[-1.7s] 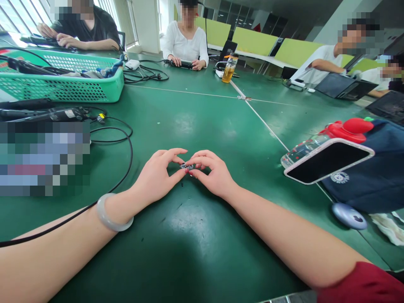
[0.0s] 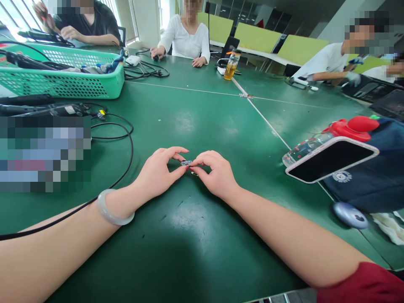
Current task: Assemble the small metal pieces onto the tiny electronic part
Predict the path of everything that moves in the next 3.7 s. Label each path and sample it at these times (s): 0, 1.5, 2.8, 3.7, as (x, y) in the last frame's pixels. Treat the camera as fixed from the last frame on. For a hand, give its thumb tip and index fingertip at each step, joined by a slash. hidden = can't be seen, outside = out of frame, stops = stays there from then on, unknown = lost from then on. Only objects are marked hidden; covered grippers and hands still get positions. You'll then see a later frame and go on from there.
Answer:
left hand: (186, 166)/(188, 152) (186, 165)/(185, 155) (190, 174)/(191, 159) (193, 168)/(194, 160)
right hand: (191, 166)/(190, 167) (197, 172)/(197, 177) (194, 168)/(192, 172) (187, 174)/(195, 174)

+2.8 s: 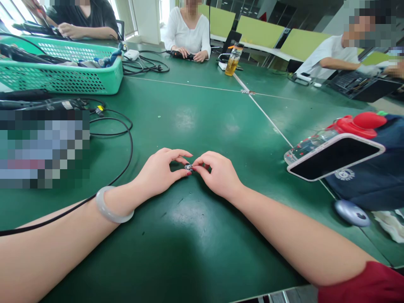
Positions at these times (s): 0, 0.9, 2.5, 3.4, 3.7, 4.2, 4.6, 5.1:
tiny blue circuit board: (188, 167) (190, 165) hidden hidden (171, 155) (174, 159) stops
left hand: (191, 171)/(191, 156) (194, 165)/(195, 158) (120, 153)/(121, 152) unknown
right hand: (195, 166)/(193, 169) (188, 171)/(196, 171) (194, 157)/(199, 168) (193, 159)/(196, 165) (189, 167)/(189, 162) (181, 178)/(180, 163) (186, 173)/(183, 173) (190, 169)/(188, 164)

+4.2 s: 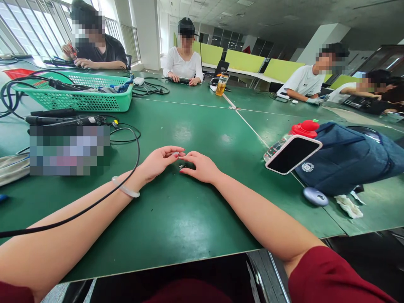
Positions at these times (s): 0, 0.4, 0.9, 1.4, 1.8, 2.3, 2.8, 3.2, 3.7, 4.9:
tiny blue circuit board: (175, 155) (173, 157) (175, 156) (180, 160) (181, 160) (183, 162) (182, 162) (183, 162) (181, 163) (176, 158)
left hand: (182, 155)/(185, 152) (175, 156)/(180, 155) (174, 159)/(181, 153) (182, 163)/(185, 154) (183, 164)/(187, 155) (184, 166)/(190, 159) (183, 165)/(189, 158) (184, 166)/(189, 157) (181, 169)/(189, 159) (178, 161)/(181, 156)
right hand: (180, 171)/(179, 161) (184, 168)/(182, 169) (187, 165)/(186, 161) (187, 162)/(184, 163) (187, 162)/(186, 163) (185, 163)/(188, 164) (185, 163)/(187, 164) (185, 161)/(187, 165) (183, 165)/(182, 168) (189, 162)/(188, 166)

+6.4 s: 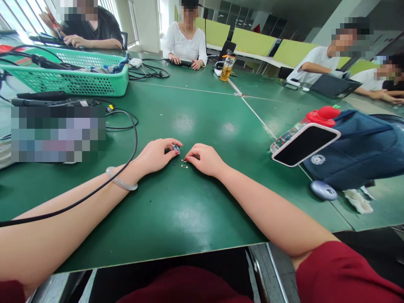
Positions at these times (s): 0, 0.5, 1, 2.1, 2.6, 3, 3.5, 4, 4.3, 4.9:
tiny blue circuit board: (176, 148) (176, 148) (176, 148) (176, 148) (176, 148) (176, 148) (176, 151) (178, 157) stops
left hand: (179, 151)/(182, 146) (179, 151)/(182, 146) (178, 151)/(182, 146) (178, 151)/(182, 146) (178, 151)/(182, 147) (179, 151)/(181, 146) (179, 154)/(180, 148) (183, 163)/(179, 155) stops

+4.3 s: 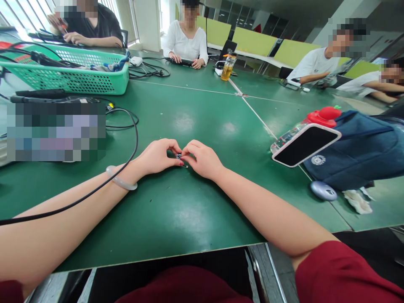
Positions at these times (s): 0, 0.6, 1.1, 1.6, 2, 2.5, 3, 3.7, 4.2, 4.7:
tiny blue circuit board: (179, 157) (178, 157) (180, 158) (179, 158) (181, 156) (173, 147) (176, 145) (178, 147) (179, 148) (180, 150)
left hand: (184, 163)/(180, 155) (184, 163)/(179, 156) (185, 165)/(179, 157) (185, 165)/(179, 157) (185, 163)/(181, 155) (178, 152)/(173, 146) (179, 151)/(175, 144) (184, 154)/(177, 147) (183, 155)/(177, 148) (184, 156)/(180, 147)
right hand: (184, 156)/(182, 158) (185, 156)/(182, 158) (184, 156)/(185, 157) (183, 157)/(185, 158) (184, 155)/(187, 157) (181, 161)/(180, 159) (181, 154)/(181, 156) (184, 151)/(182, 148) (184, 164)/(186, 165) (185, 157)/(184, 162)

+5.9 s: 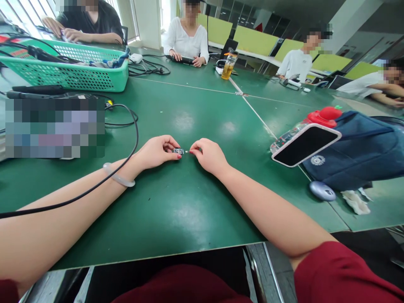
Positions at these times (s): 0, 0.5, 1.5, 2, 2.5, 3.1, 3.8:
left hand: (182, 158)/(178, 149) (182, 160)/(178, 152) (184, 154)/(181, 148) (183, 153)/(181, 149) (184, 154)/(180, 150) (183, 149)/(181, 150) (179, 152)/(179, 146)
right hand: (192, 150)/(191, 154) (184, 152)/(183, 155) (182, 154)/(183, 152) (182, 154)/(183, 153) (182, 156)/(182, 154) (180, 155)/(183, 154) (180, 153)/(183, 151)

